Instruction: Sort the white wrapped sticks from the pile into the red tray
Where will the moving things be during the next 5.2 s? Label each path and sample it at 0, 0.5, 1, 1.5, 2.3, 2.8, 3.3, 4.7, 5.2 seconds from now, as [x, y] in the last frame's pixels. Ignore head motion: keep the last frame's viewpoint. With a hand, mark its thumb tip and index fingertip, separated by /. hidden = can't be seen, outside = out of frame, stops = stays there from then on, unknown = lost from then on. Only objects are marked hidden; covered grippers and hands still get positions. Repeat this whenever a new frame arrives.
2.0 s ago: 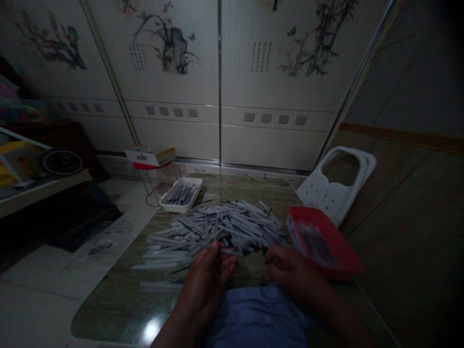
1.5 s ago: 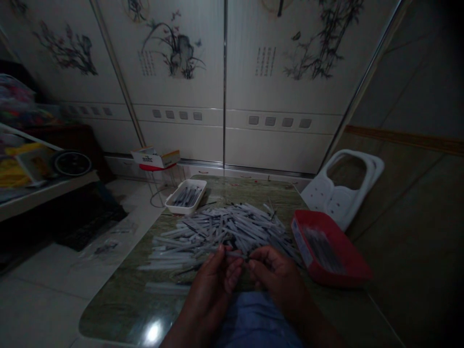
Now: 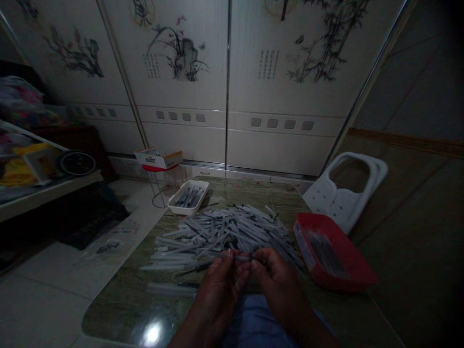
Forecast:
translucent white pen-like stick: [238, 257] [242, 259] [240, 258] [240, 260] [240, 259] [243, 256] [246, 257] [278, 245] [280, 245]
left hand: [234, 254]/[236, 253] [239, 254]/[242, 253] [238, 253]/[242, 253] [238, 254]/[243, 252] [235, 253]/[240, 252] [230, 248]/[239, 263] [234, 251]/[241, 263] [236, 264]/[245, 259] [242, 265]/[245, 267]
right hand: [254, 261]/[252, 263] [258, 255]/[256, 275] [258, 258]/[257, 275] [259, 256]/[260, 278] [258, 263]/[256, 271] [261, 259]/[263, 276] [264, 255]/[266, 270] [285, 241]/[286, 255] [289, 241]/[290, 256]

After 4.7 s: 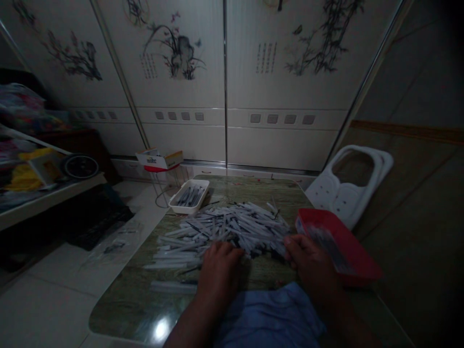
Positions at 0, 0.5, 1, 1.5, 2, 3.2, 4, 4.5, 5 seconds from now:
translucent white pen-like stick: [278, 242] [281, 242] [281, 242] [255, 248] [247, 247] [248, 258] [331, 243] [326, 244] [320, 245]
left hand: [238, 261]/[246, 256] [244, 262]/[246, 264] [243, 258]/[249, 250] [221, 238]/[217, 235] [221, 239]/[220, 238] [233, 244]/[233, 244] [225, 240]/[223, 237] [223, 239]/[222, 239] [211, 236]/[210, 237]
right hand: [286, 237]/[287, 252] [290, 237]/[291, 253] [293, 238]/[292, 251] [275, 249]/[275, 260] [269, 251]/[266, 261] [259, 268]/[256, 271] [336, 243]/[327, 236] unknown

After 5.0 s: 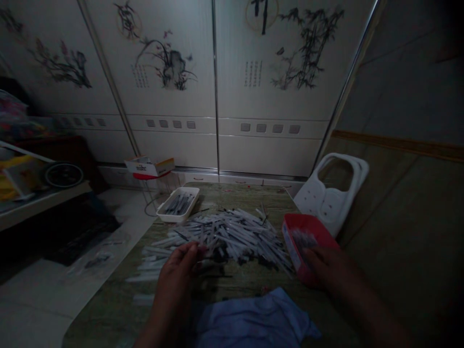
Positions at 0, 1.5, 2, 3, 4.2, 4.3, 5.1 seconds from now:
translucent white pen-like stick: hidden hidden [200, 242] [199, 254] [224, 264] [229, 268] [218, 261]
thin dark pen refill: hidden hidden hidden [235, 270] [245, 265] [244, 270] hidden
left hand: [197, 246]/[197, 246] [187, 274]/[192, 274] [195, 255]/[197, 248] [203, 252]/[201, 250] [225, 263]/[223, 265] [231, 267]/[228, 268] [220, 262]/[217, 262]
right hand: [305, 249]/[304, 257] [245, 281]/[244, 284] [249, 271]/[249, 275] [247, 280]/[249, 289] [252, 271]/[250, 272] [252, 271]/[248, 268] [271, 282]/[267, 284]

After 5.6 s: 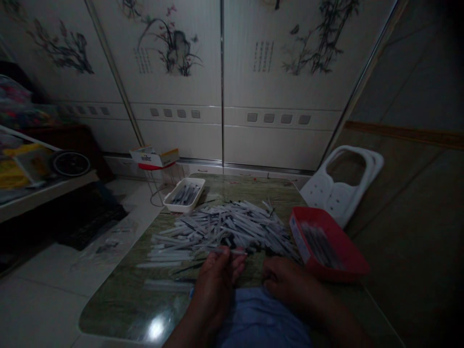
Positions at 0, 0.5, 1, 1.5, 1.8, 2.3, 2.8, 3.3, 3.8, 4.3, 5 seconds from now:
translucent white pen-like stick: [228, 251] [233, 253] [237, 257] [235, 254] stops
left hand: [229, 251]/[227, 252] [235, 253]/[231, 253] [239, 254]/[235, 255] [236, 252]/[232, 254] [234, 252]/[232, 254] [232, 251]/[230, 252] stops
right hand: [272, 283]/[269, 283] [260, 264]/[258, 266] [258, 266]/[256, 269] [255, 263]/[252, 260] [254, 258]/[252, 264] [251, 256]/[251, 260] [251, 253]/[251, 264] [251, 254]/[252, 268] [252, 254]/[253, 270] [253, 256]/[255, 269] [253, 252]/[256, 270]

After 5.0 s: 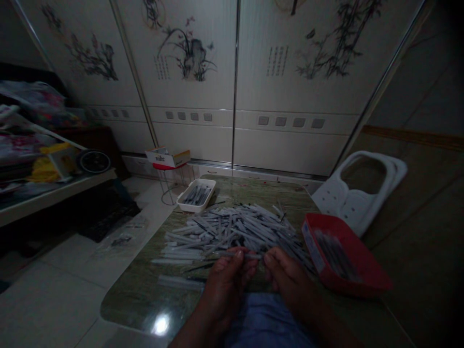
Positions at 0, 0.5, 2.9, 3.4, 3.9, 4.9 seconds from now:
translucent white pen-like stick: [249, 255] [252, 256] [281, 245] stops
left hand: [243, 253]/[245, 251] [244, 255]/[249, 252] [217, 255]/[225, 246] [233, 251]/[235, 243] [232, 254]/[241, 246] [235, 246]/[236, 238]
right hand: [267, 255]/[269, 274] [269, 253]/[268, 274] [289, 243]/[285, 256] [292, 242]/[288, 256] [294, 242]/[289, 255] [295, 242]/[292, 254]

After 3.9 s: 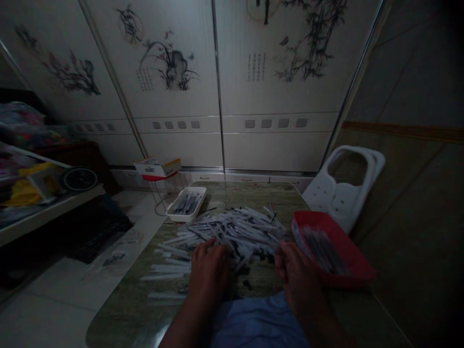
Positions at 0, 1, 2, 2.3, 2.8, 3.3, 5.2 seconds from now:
translucent white pen-like stick: [270, 246] [269, 246] [251, 249] [248, 251] [243, 259] [241, 263] [320, 246]
left hand: [223, 261]/[231, 252] [225, 254]/[226, 245] [216, 243]/[219, 244] [218, 243]/[221, 245] [224, 246]/[227, 249] [223, 248]/[228, 250] [196, 239]/[195, 238]
right hand: [281, 243]/[278, 256] [282, 243]/[280, 256] [273, 247]/[274, 263] [269, 250]/[270, 267] [253, 267]/[250, 262] [252, 272]/[248, 274] [328, 240]/[324, 236]

